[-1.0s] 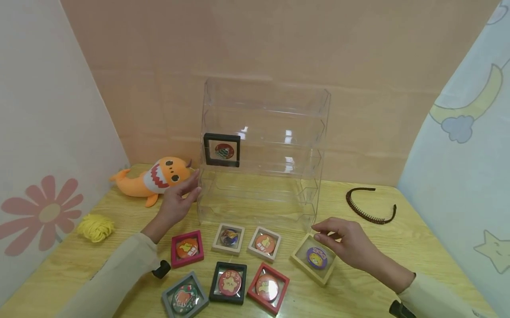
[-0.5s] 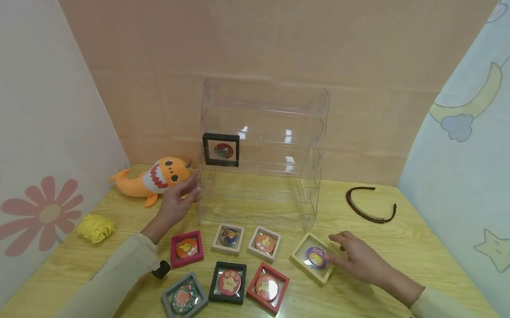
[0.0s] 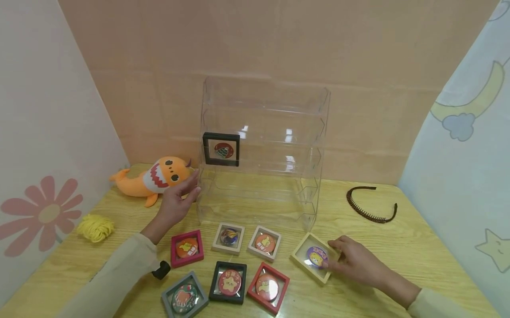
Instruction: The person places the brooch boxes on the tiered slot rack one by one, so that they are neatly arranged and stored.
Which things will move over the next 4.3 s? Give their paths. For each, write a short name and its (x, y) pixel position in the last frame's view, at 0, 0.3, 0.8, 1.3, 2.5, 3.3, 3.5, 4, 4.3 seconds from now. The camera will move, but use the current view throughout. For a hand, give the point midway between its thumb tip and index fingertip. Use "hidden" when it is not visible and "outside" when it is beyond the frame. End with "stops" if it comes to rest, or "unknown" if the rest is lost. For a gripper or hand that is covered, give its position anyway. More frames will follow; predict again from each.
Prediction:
yellow brooch box with purple badge: (316, 258) (315, 258) (316, 261) (319, 261) (324, 246) (328, 217) (327, 208) (321, 188) (317, 176)
right hand: (331, 257) (330, 258) (329, 264) (335, 253) (344, 236) (352, 209) (351, 202) (346, 182) (341, 169)

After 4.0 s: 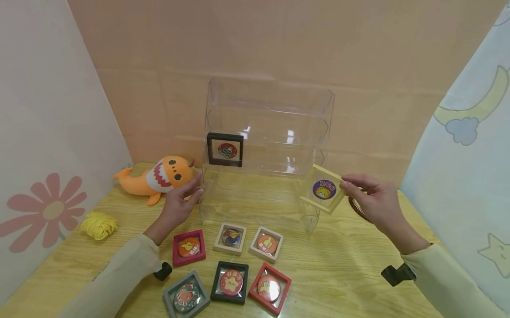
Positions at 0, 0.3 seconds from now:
yellow brooch box with purple badge: (324, 189) (321, 177)
right hand: (349, 184) (344, 171)

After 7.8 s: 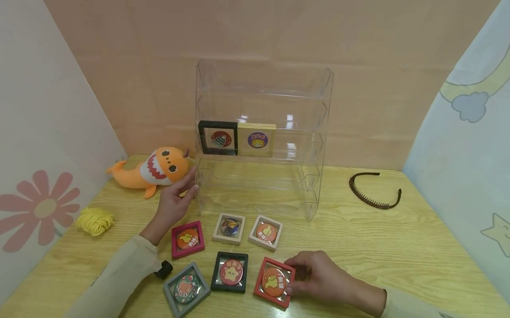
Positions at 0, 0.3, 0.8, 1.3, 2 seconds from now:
red brooch box: (275, 282) (277, 282) (301, 259) (317, 211) (294, 160)
right hand: (287, 285) (293, 277) (315, 251) (335, 205) (313, 154)

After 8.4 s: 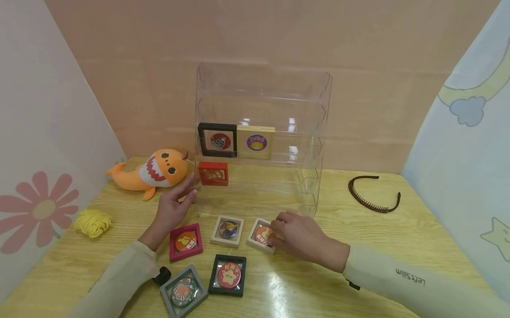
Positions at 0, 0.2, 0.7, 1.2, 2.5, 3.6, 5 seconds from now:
white brooch box with orange badge: (263, 236) (264, 236) (265, 235) (266, 236) (271, 216) (262, 178) (249, 175)
right hand: (274, 238) (280, 239) (279, 240) (281, 237) (286, 214) (278, 174) (262, 170)

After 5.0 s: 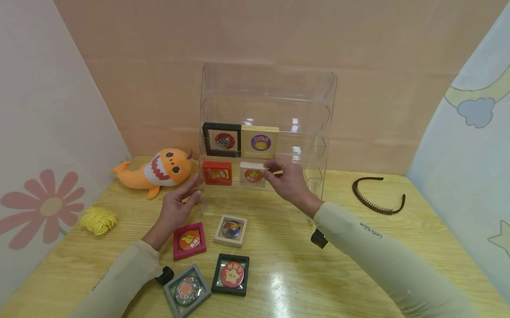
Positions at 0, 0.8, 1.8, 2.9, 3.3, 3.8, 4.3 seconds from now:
right hand: (266, 170) (260, 171) (257, 170) (260, 190) (254, 218) (249, 228) (245, 229)

